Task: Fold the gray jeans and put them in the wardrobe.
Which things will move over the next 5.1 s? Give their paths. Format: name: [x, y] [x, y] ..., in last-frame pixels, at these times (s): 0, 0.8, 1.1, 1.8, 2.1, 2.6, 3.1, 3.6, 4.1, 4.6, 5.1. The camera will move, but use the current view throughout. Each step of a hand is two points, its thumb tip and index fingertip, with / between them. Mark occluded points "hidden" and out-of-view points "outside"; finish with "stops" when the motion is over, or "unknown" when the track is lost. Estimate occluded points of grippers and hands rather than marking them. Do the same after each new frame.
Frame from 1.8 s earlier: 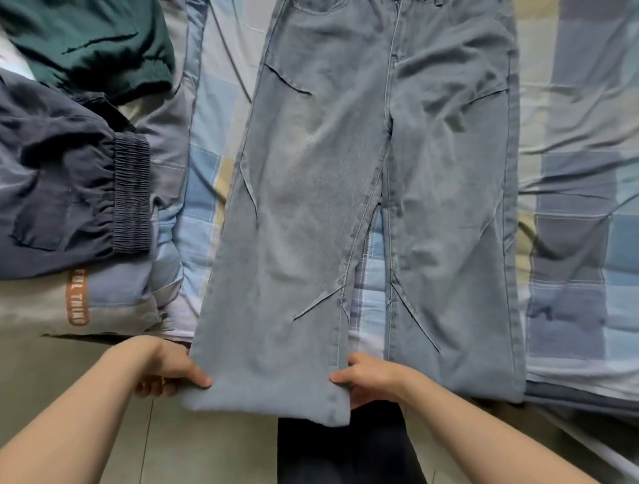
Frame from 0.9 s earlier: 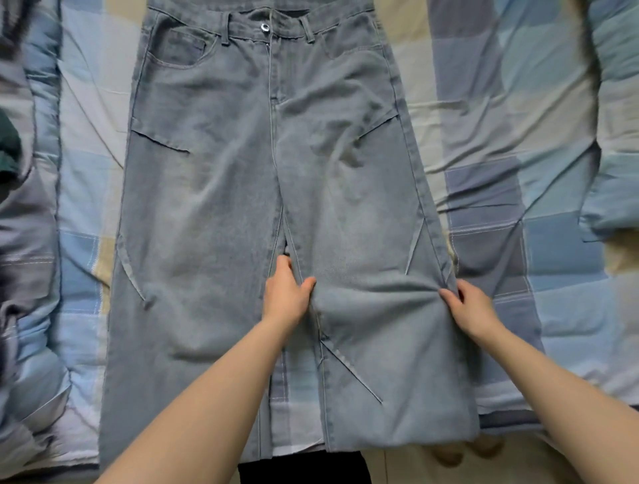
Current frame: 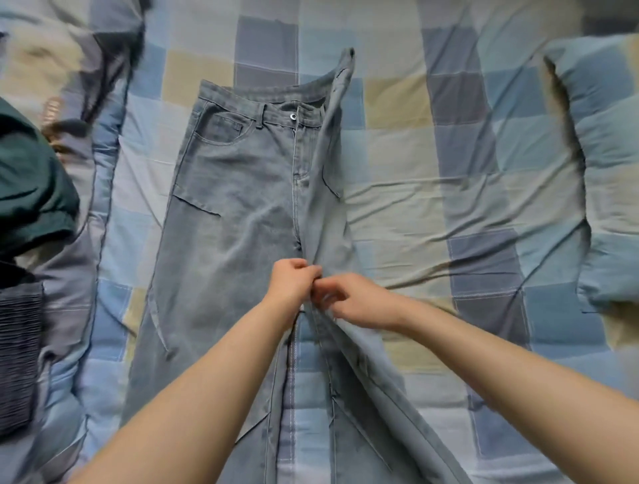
gray jeans: [265, 259] [214, 275] [206, 275] [212, 252] [222, 248] [239, 245] [232, 252] [231, 271] [235, 287] [232, 302] [229, 316]
left hand: [322, 269]/[312, 276] [189, 292]/[192, 268] [135, 295]/[143, 290] [167, 289]/[157, 295] [154, 238]/[151, 236] [184, 199]/[183, 200] [181, 220]/[176, 229] [165, 268]/[166, 272] [173, 309]/[164, 305] [155, 363]/[149, 359] [181, 415]/[171, 398]
right hand: [339, 306]/[312, 301] [220, 174]/[223, 164] [168, 189]/[167, 177] [189, 101]/[178, 87] [248, 112]/[290, 111] [299, 104]/[299, 127] [319, 171]/[331, 170] [289, 246]/[289, 251] [300, 270]/[303, 279] [295, 327]/[294, 339] [255, 419]/[266, 437]

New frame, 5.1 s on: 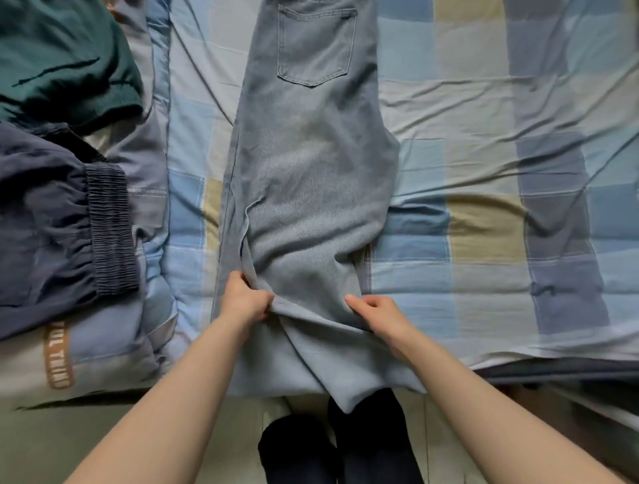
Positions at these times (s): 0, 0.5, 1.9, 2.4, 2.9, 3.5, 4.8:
gray jeans: [312, 205] [301, 210] [300, 215] [299, 216] [301, 218] [300, 245] [302, 199]
left hand: [268, 298]/[257, 283] [241, 314]/[232, 314] [204, 386]/[213, 383] [216, 387]/[212, 391] [219, 382]/[213, 390] outside/[220, 473] [217, 372]/[215, 359]
right hand: [344, 297]/[357, 312] [337, 343]/[341, 351] [356, 392]/[358, 401] [347, 367]/[355, 363] [342, 366]/[352, 358] outside/[341, 467] [352, 363]/[354, 353]

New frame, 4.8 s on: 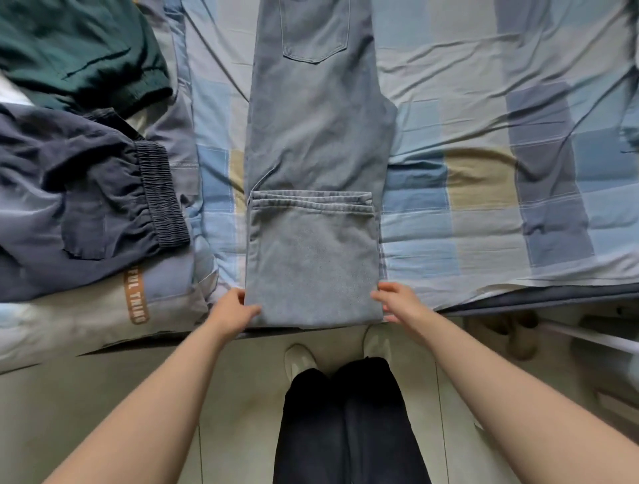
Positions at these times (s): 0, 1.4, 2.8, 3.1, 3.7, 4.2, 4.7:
gray jeans: [318, 160] [327, 186] [322, 156] [323, 153] [324, 152] [314, 151] [316, 147]
left hand: [258, 311]/[254, 303] [263, 373]/[253, 374] [279, 235]/[272, 232] [290, 202]/[283, 169] [356, 220]/[358, 216] [356, 202]/[353, 204] [355, 167]/[350, 159]
right hand: [370, 295]/[371, 290] [416, 374]/[406, 365] [383, 255]/[387, 249] [386, 258]/[399, 253] [380, 172]/[395, 174] [338, 145]/[352, 178] [383, 139]/[382, 150]

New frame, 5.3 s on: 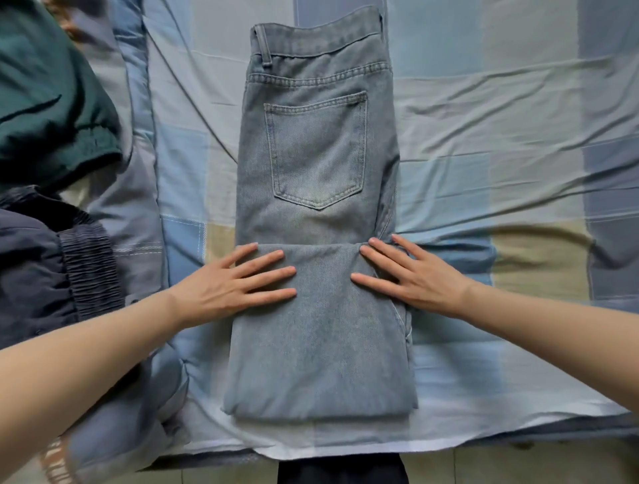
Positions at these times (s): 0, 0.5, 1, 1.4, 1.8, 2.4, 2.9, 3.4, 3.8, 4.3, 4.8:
gray jeans: [319, 234] [321, 247] [313, 184] [312, 163] [311, 166] [377, 215] hidden hidden hidden hidden hidden
left hand: [247, 287]/[287, 283] [271, 296]/[296, 283] [251, 230]/[240, 230] [216, 163]/[222, 166] [232, 167]/[218, 174] [261, 219]/[200, 172] unknown
right hand: [394, 275]/[359, 267] [399, 294]/[360, 271] [387, 205]/[403, 208] [404, 128]/[399, 131] [400, 124]/[397, 154] [435, 207]/[485, 128] unknown

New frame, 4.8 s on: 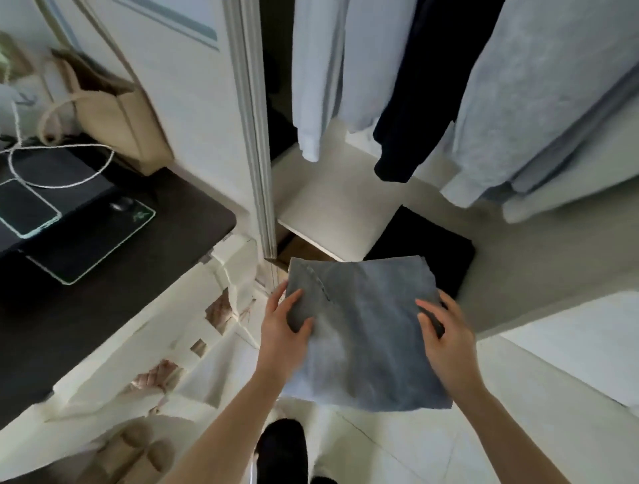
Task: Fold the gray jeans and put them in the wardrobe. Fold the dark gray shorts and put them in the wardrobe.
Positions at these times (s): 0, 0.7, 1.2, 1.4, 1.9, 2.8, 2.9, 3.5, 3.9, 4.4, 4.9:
gray jeans: [364, 334] [429, 241] [428, 245] [421, 248] [420, 239] [432, 310] [432, 310] hidden hidden hidden hidden
left hand: [310, 316]/[303, 288] [392, 227]/[388, 203] [396, 232]/[399, 214] [381, 246]/[371, 230] [380, 287]/[376, 264] outside outside unknown
right hand: [422, 317]/[416, 305] [475, 256]/[476, 244] [450, 274]/[461, 259] [446, 273]/[455, 262] [418, 286]/[430, 269] [317, 415]/[297, 389] [298, 450]/[273, 426] outside unknown

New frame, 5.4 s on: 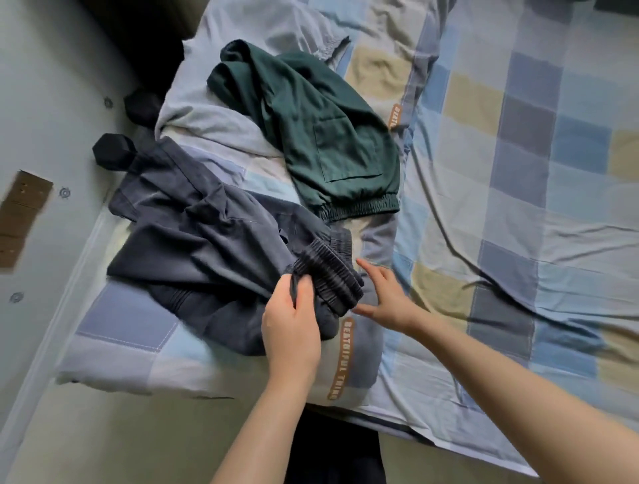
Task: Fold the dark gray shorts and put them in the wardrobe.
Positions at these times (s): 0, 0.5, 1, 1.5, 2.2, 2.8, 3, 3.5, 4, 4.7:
dark gray cargo shorts: [225, 254] [277, 274] hidden hidden hidden hidden outside outside [504, 340] [496, 330]
right hand: [354, 310]/[357, 261] [349, 340]/[360, 315] outside unknown

